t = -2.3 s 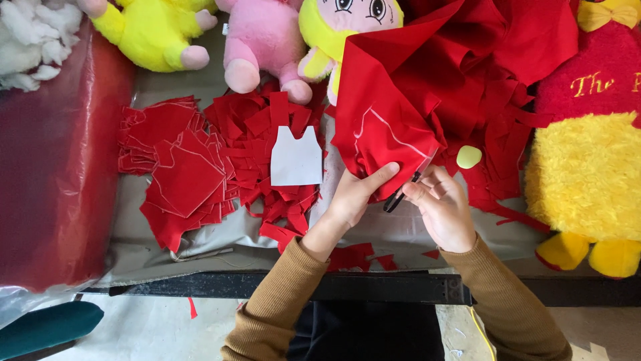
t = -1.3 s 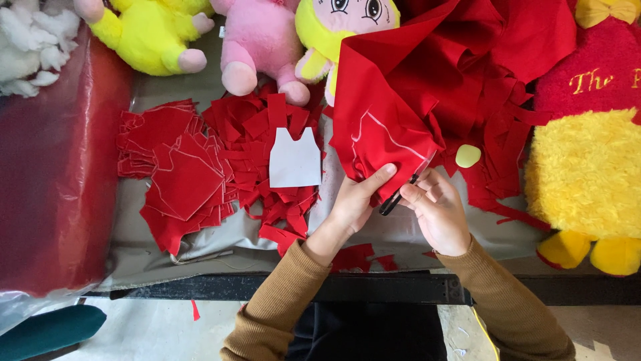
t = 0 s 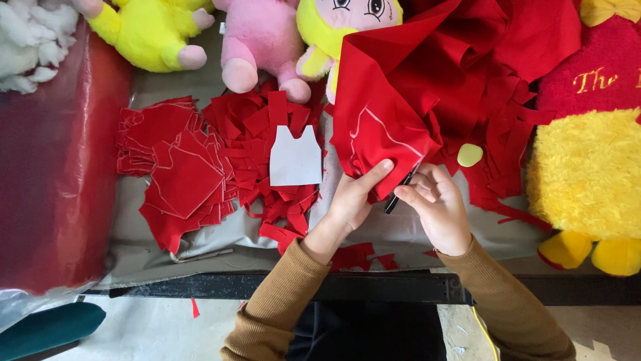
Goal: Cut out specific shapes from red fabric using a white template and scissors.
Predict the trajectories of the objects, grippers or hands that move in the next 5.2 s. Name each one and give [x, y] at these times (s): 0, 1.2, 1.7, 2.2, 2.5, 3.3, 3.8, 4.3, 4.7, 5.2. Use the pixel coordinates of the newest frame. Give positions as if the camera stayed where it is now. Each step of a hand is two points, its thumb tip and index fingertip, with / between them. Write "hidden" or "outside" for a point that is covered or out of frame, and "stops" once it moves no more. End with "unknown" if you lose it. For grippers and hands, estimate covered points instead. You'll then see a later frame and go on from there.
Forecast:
large red fabric with chalk outline: [416, 85] [407, 81] [407, 82] [406, 81] [404, 83] stops
black-handled thread snips: [403, 189] [394, 195] [396, 198] [400, 187] [406, 181] [416, 175] stops
left hand: [392, 155]/[384, 148] [372, 141]/[364, 136] [374, 143]/[366, 139] [370, 142]/[363, 135] [368, 141]/[360, 139] [378, 143]/[368, 144] [390, 160]/[381, 155] [396, 160]/[384, 157] stops
right hand: [389, 187]/[403, 168] [399, 200]/[381, 198] [397, 206]/[384, 201] [402, 196]/[393, 187] [418, 186]/[404, 176] [425, 178]/[411, 193] [425, 178]/[413, 193] [426, 178]/[415, 192] stops

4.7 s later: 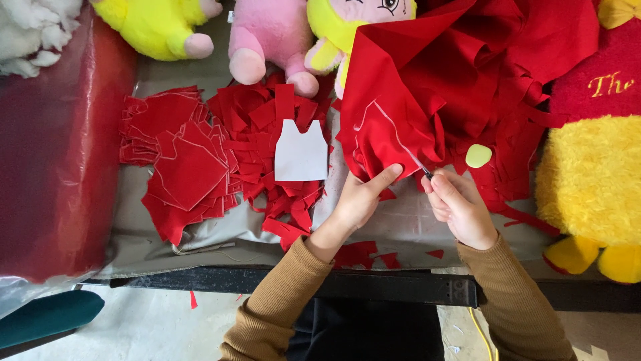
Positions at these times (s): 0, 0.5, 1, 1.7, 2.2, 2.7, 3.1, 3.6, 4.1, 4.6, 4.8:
left hand: [408, 158]/[397, 152] [406, 161]/[396, 150] [411, 164]/[400, 158] [411, 176]/[401, 175] [413, 176]/[404, 176] [413, 178]/[404, 177] [408, 168]/[399, 168] [415, 172]/[403, 175] [418, 172]/[407, 174] [423, 174]/[410, 176] [423, 176]/[410, 176]

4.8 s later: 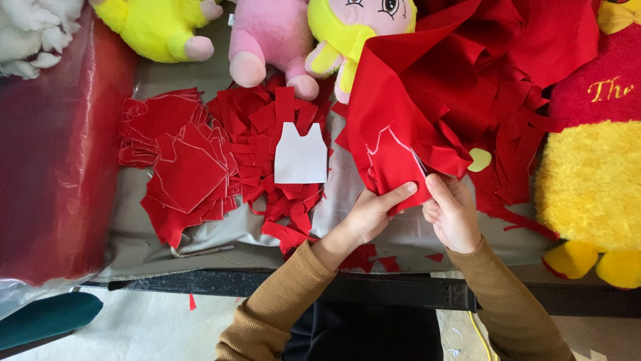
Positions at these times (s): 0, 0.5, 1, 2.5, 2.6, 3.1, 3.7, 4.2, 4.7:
large red fabric with chalk outline: [427, 96] [426, 100] [429, 101] [412, 95] [417, 100] [410, 97] stops
black-handled thread snips: [424, 170] [428, 170] [429, 170] [453, 192] [435, 176] [415, 184] [416, 181] [413, 175] [412, 176]
left hand: [424, 179]/[411, 179] [432, 185]/[416, 186] [433, 189]/[418, 184] [374, 150]/[350, 129] [380, 154]/[355, 136] [387, 166]/[356, 129] [397, 178]/[376, 142] [398, 173]/[384, 149] [402, 177]/[387, 149]
right hand: [430, 176]/[430, 194] [433, 172]/[431, 189] [432, 170]/[431, 189] [451, 201]/[443, 209] [434, 182]/[433, 183] [423, 178]/[407, 203] [423, 181]/[410, 201] [421, 175]/[408, 193] [420, 176]/[410, 192]

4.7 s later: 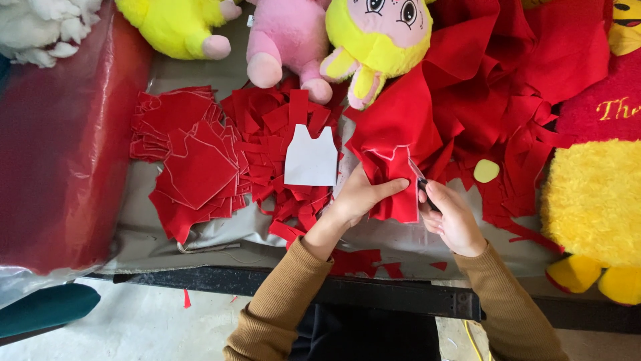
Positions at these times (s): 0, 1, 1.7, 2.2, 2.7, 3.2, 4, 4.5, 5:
black-handled thread snips: [422, 183] [422, 180] [423, 178] [424, 175] [425, 174] stops
left hand: [415, 183]/[399, 155] [414, 184]/[400, 160] [417, 187]/[405, 164] [421, 180]/[409, 166] [422, 182]/[408, 167] [420, 180]/[406, 166] [425, 184]/[411, 167] stops

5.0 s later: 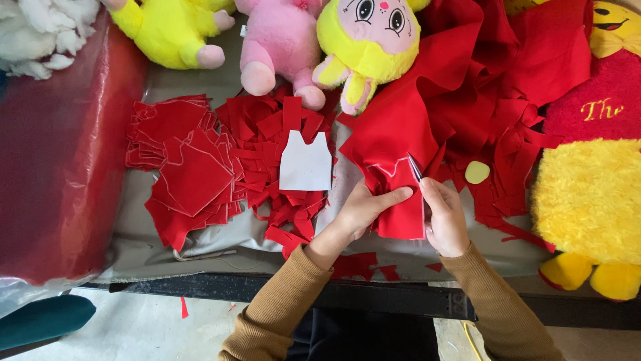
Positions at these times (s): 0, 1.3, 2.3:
black-handled thread snips: [417, 173] [428, 171] [367, 160]
left hand: [417, 189]/[404, 175] [400, 180]/[393, 170] [347, 161]/[337, 152]
right hand: [419, 175]/[409, 191] [434, 169]/[437, 199] [374, 159]/[374, 176]

